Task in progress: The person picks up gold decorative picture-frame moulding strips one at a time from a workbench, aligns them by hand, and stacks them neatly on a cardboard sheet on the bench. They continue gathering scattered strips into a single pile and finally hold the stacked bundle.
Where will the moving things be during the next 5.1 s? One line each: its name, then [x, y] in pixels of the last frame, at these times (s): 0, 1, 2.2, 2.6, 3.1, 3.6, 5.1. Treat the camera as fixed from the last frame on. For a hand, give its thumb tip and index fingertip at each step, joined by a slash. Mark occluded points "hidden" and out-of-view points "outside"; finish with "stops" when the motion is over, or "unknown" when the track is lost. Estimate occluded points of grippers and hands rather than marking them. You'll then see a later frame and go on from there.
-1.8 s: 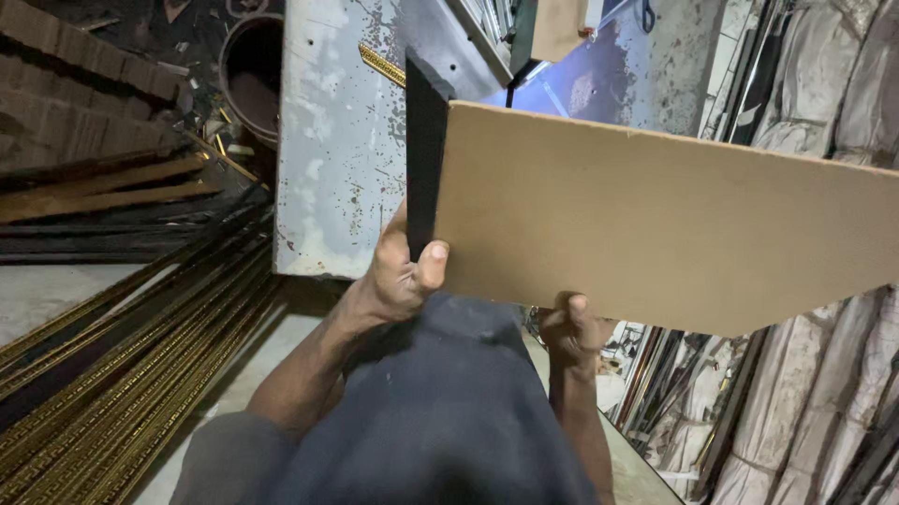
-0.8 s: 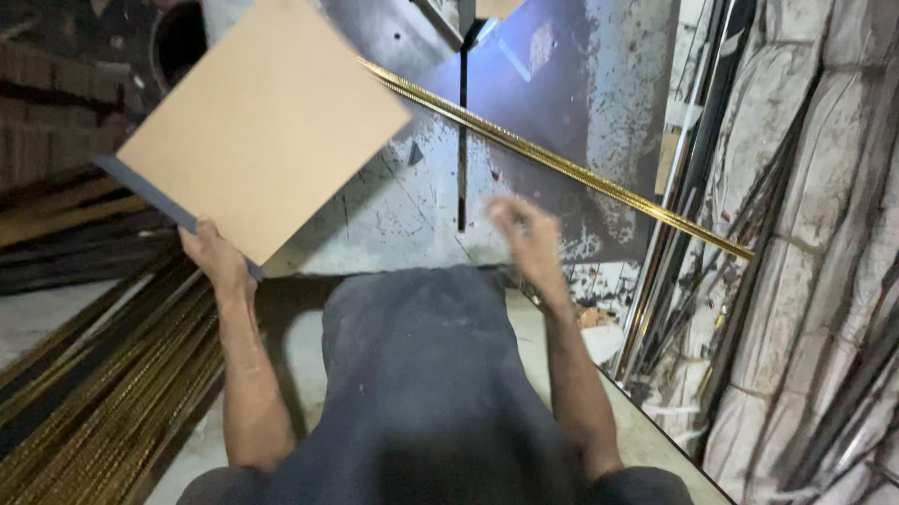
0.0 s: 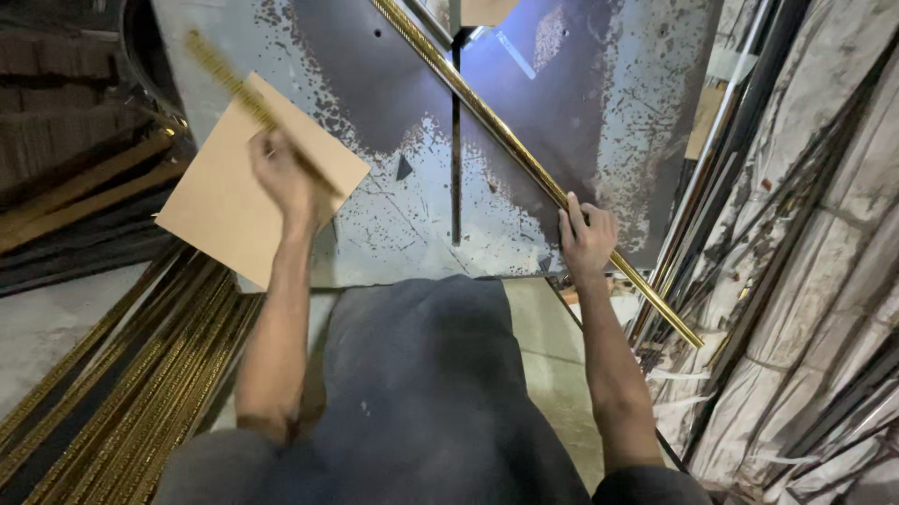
short gold moulding strip with black back: [263, 112] [380, 41] [411, 28] [414, 28] [415, 31] [415, 54] [431, 77]
long gold moulding strip: [527, 161] [444, 34] outside outside outside [534, 61] [531, 74]
left hand: [278, 130]/[279, 125] [388, 36]/[373, 44] [432, 42]/[428, 52] [437, 42]/[430, 51] [433, 32]/[425, 43] [408, 30]/[393, 44] [410, 47]/[399, 62]
right hand: [560, 212]/[569, 192] [562, 218]/[571, 201] [602, 231]/[617, 216] [602, 230]/[616, 215] [592, 223]/[604, 205] [530, 165]/[543, 148] [530, 170]/[544, 154]

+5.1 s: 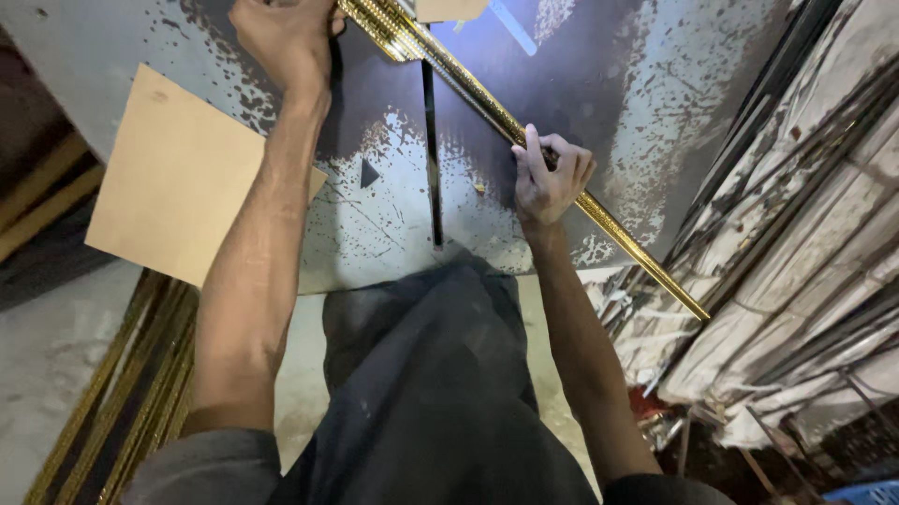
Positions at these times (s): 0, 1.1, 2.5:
short gold moulding strip with black back: [368, 21] [388, 32] [376, 18]
long gold moulding strip: [485, 105] [583, 175] [583, 173]
left hand: outside/[317, 3] outside/[339, 1] outside
right hand: [511, 146]/[529, 127] [551, 139]/[569, 120] [545, 129]/[564, 110]

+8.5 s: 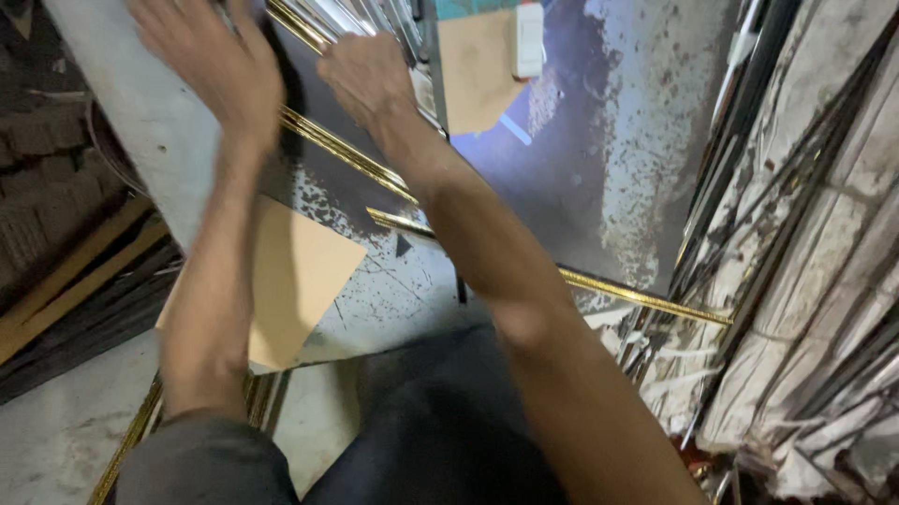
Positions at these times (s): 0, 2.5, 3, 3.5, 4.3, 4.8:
long gold moulding strip: [562, 275] [439, 201] [455, 214] [518, 263] [432, 185] [482, 242]
bundle of short gold moulding strips: [344, 151] [344, 151] [344, 151] [325, 202] [316, 210] [310, 171]
right hand: [338, 62]/[334, 57] [500, 260]/[503, 236] [590, 310]/[597, 299] [611, 327]/[615, 325] [540, 257]/[543, 244] [536, 259]/[537, 252]

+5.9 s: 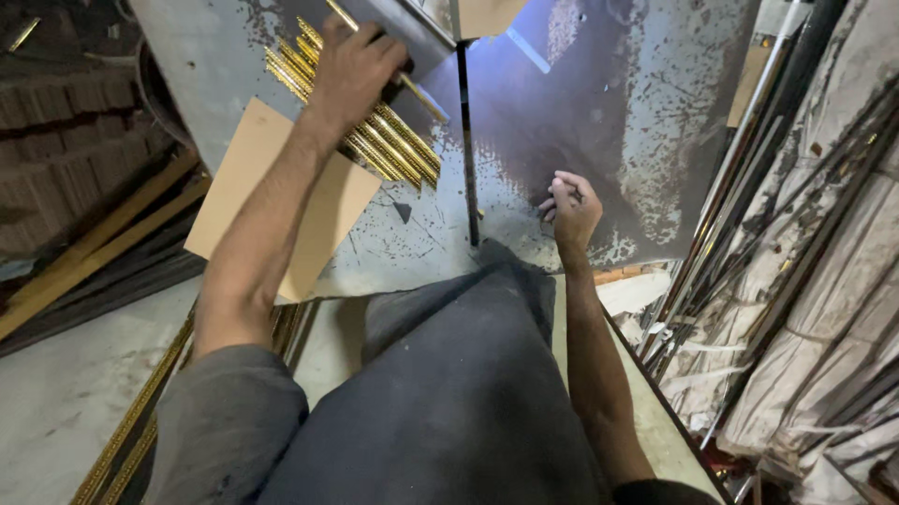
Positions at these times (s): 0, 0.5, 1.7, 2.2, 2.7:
bundle of short gold moulding strips: [362, 119] [362, 119] [393, 122] [400, 105] [402, 116]
left hand: [396, 62]/[395, 58] outside/[275, 1] [371, 130]/[376, 118] [380, 151]/[381, 130] [384, 166]/[390, 142]
right hand: [556, 171]/[556, 162] [486, 176]/[494, 163] [439, 238]/[447, 199] [444, 250]/[453, 222] [441, 263]/[462, 237]

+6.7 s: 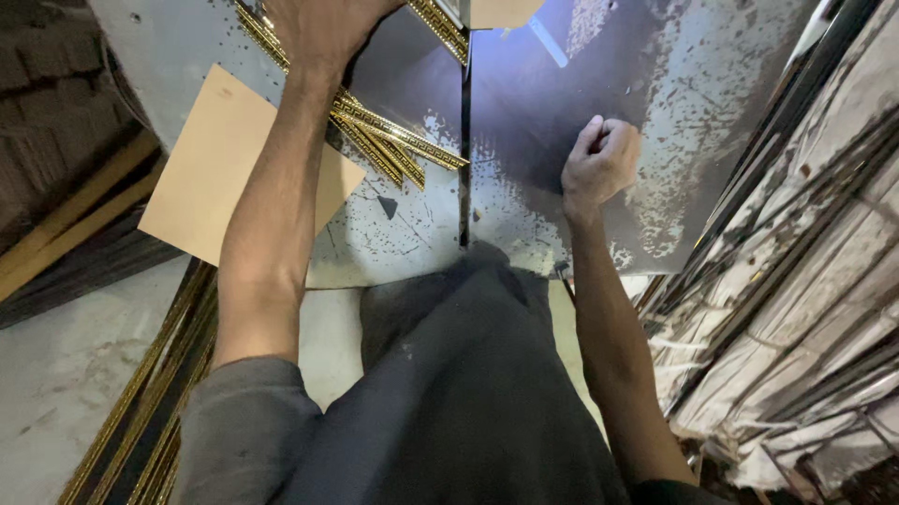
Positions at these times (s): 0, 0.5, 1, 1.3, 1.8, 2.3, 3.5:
bundle of short gold moulding strips: [358, 126] [358, 126] [358, 126] [358, 126] [358, 126] [358, 126] [337, 75]
short gold moulding strip: hidden hidden [430, 20] [411, 6] outside [407, 13] [381, 44]
right hand: [599, 112]/[602, 130] [600, 114]/[603, 133] [600, 121]/[602, 142] [600, 122]/[601, 141] [597, 111]/[600, 131] [558, 125]/[569, 142] [524, 195]/[515, 181]

